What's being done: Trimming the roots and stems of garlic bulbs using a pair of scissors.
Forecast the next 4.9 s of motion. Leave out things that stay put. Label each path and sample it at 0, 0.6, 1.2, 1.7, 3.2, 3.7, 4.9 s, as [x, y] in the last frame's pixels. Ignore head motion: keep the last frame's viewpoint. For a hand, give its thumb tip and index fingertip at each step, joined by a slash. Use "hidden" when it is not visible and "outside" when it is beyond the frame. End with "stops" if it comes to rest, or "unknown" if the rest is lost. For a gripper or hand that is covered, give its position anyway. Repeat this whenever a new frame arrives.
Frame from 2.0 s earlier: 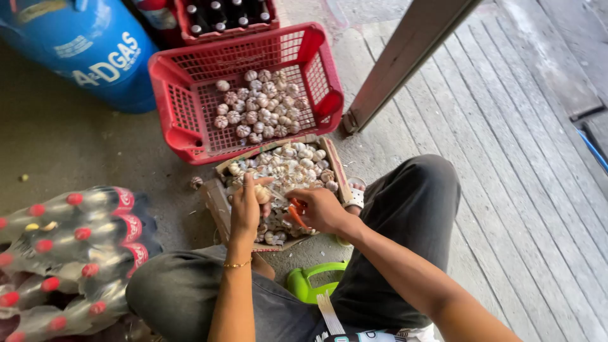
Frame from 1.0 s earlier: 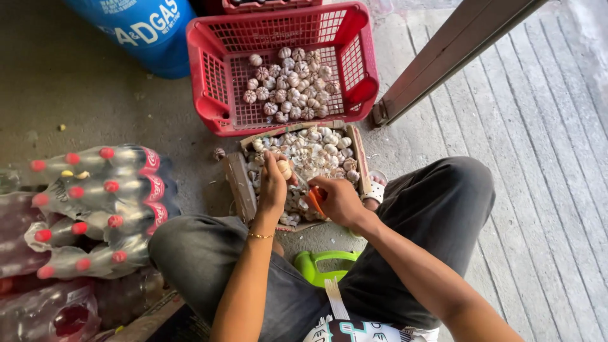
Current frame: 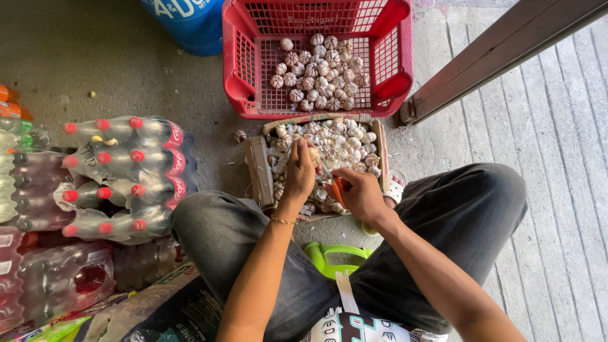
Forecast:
orange-handled scissors: [335, 186] [338, 183] [337, 182] [338, 185] [350, 181] [353, 170] [400, 120]
garlic bulb: [313, 156] [314, 155] [314, 154] [315, 154] [327, 167] [335, 172] hidden
left hand: [300, 141]/[314, 150] [305, 141]/[315, 149] [306, 141]/[314, 148] [307, 141]/[315, 148] [333, 154]/[328, 167] [338, 162]/[332, 186] [376, 187]/[377, 184]
right hand: [326, 188]/[332, 174] [329, 183]/[335, 170] [330, 183]/[335, 171] [328, 188]/[334, 171] [338, 184]/[347, 182] [339, 185]/[337, 170] [385, 125]/[389, 108]

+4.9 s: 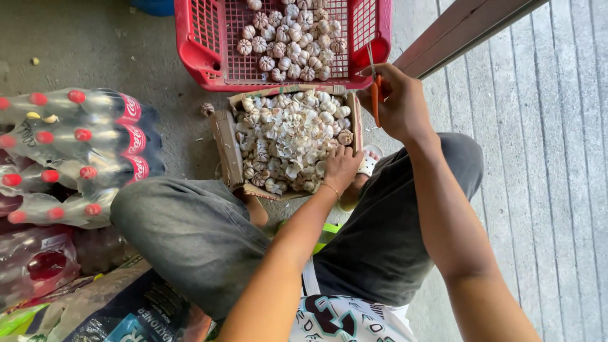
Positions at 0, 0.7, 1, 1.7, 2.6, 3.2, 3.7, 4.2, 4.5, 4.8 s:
orange-handled scissors: [375, 87] [381, 87] [373, 99] [363, 106] [326, 124] [306, 166] [308, 162] [313, 161] [316, 165] [310, 172]
garlic bulb: hidden hidden hidden [338, 126] [294, 130] [291, 124] [290, 138] [290, 138] [294, 141] [294, 150]
left hand: [355, 161]/[356, 157] [343, 133]/[343, 132] [348, 134]/[347, 131] [339, 124]/[337, 117] [288, 112]/[302, 111] [281, 105]/[295, 112] [276, 100]/[298, 128] [278, 98]/[287, 142] [284, 104]/[302, 135] [293, 113]/[292, 152]
right hand: [359, 94]/[364, 74] [364, 97]/[370, 76] [360, 109]/[368, 87] [349, 120]/[356, 93] [302, 138]/[310, 111] [294, 170]/[305, 151] [300, 164]/[306, 151] [300, 167]/[303, 173] [305, 163]/[309, 170] [304, 174]/[305, 172]

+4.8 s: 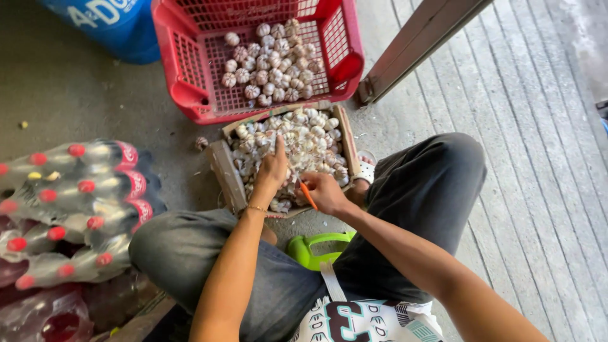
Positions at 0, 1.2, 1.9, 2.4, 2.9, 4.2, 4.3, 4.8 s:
orange-handled scissors: [304, 189] [308, 179] [307, 181] [308, 180] [308, 179] [323, 167] [321, 161] [324, 162]
garlic bulb: [285, 171] [286, 164] [289, 161] [278, 151] [283, 148] [293, 156] [301, 164] [301, 164]
left hand: [279, 136]/[284, 173] [284, 148]/[292, 159] [283, 146]/[292, 149] [290, 159]/[281, 143] [294, 163]/[295, 140] [298, 147]/[294, 157] [298, 150]/[302, 161] [316, 166]/[309, 161]
right hand: [298, 191]/[299, 189] [299, 182]/[300, 186] [299, 182]/[304, 167] [299, 182]/[304, 167] [298, 182]/[304, 165] [305, 170]/[309, 156] [304, 169]/[307, 149] [310, 161]/[315, 153]

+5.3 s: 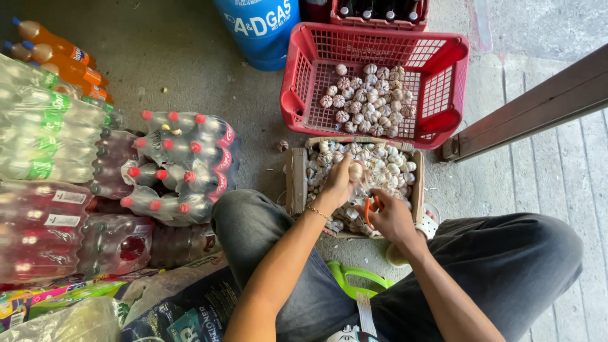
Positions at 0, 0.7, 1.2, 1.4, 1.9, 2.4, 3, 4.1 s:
orange-handled scissors: [369, 206] [376, 205] [376, 204] [370, 205] [388, 199] [388, 199] [386, 195] [427, 171]
garlic bulb: [355, 171] [353, 173] [363, 175] [356, 175] [356, 167] [361, 172] [377, 194] hidden
left hand: [348, 154]/[361, 164] [349, 156]/[358, 163] [363, 161]/[371, 170] [351, 156]/[362, 162] [368, 171]/[363, 167] [359, 158]/[371, 164] [378, 181]/[385, 187] [342, 209]/[334, 209]
right hand: [358, 210]/[371, 194] [364, 204]/[365, 200] [365, 203]/[369, 203] [361, 204]/[372, 194] [378, 195]/[386, 192] [376, 195]/[381, 191] [375, 199]/[384, 185] [417, 167]/[422, 161]

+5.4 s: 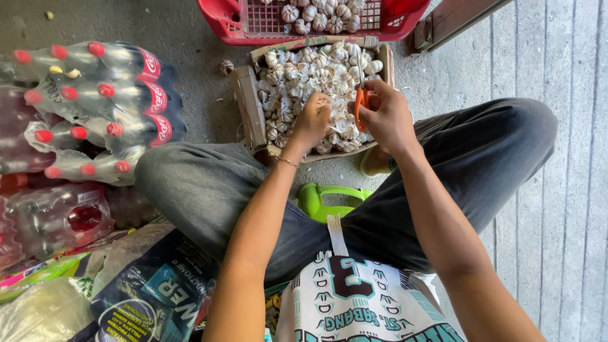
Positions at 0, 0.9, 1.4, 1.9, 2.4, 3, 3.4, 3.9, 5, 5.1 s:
orange-handled scissors: [360, 98] [335, 141] [351, 129] [342, 123] [368, 106] [370, 112] [354, 128] [351, 124] [356, 127] [357, 126]
garlic bulb: [322, 105] [322, 115] [324, 118] [330, 126] [339, 111] [343, 110] [336, 122] [332, 122] [346, 121] [346, 120]
left hand: [329, 106]/[331, 107] [311, 99]/[322, 90] [318, 101]/[333, 105] [321, 109]/[323, 97] [342, 111]/[348, 97] [345, 122]/[336, 79] [323, 112]/[338, 111] [326, 98]/[325, 118] [343, 109]/[348, 107] [344, 106]/[349, 109]
right hand: [352, 105]/[358, 90] [334, 144]/[337, 130] [341, 135]/[349, 121] [331, 136]/[339, 111] [346, 117]/[360, 97] [351, 116]/[365, 103] [337, 130]/[351, 122] [334, 132]/[348, 114] [342, 129]/[351, 116] [342, 130]/[350, 114]

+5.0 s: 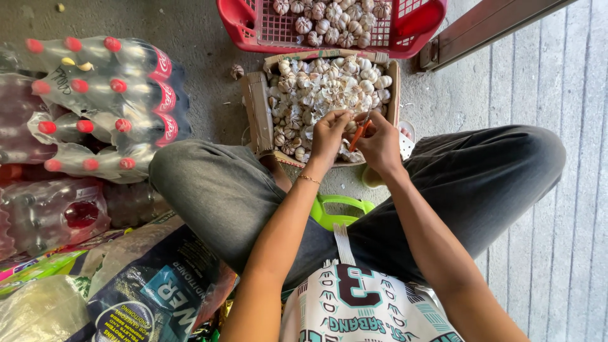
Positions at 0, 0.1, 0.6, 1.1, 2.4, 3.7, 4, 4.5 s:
orange-handled scissors: [360, 133] [361, 132] [378, 125] [381, 122] [348, 143] [358, 141] stops
garlic bulb: [350, 126] [350, 126] [359, 120] [359, 119] [327, 106] [333, 115] [332, 115] [326, 110]
left hand: [347, 114]/[352, 113] [348, 112]/[353, 115] [351, 118]/[353, 110] [347, 119]/[349, 119] [329, 115]/[326, 96] [332, 116]/[340, 105] [332, 113]/[336, 103] [330, 111]/[324, 100]
right hand: [346, 134]/[356, 122] [347, 135]/[355, 120] [357, 132]/[367, 113] [358, 129]/[365, 115] [343, 144]/[348, 127] [349, 150]/[348, 144] [349, 147]/[341, 146] [345, 145]/[344, 139]

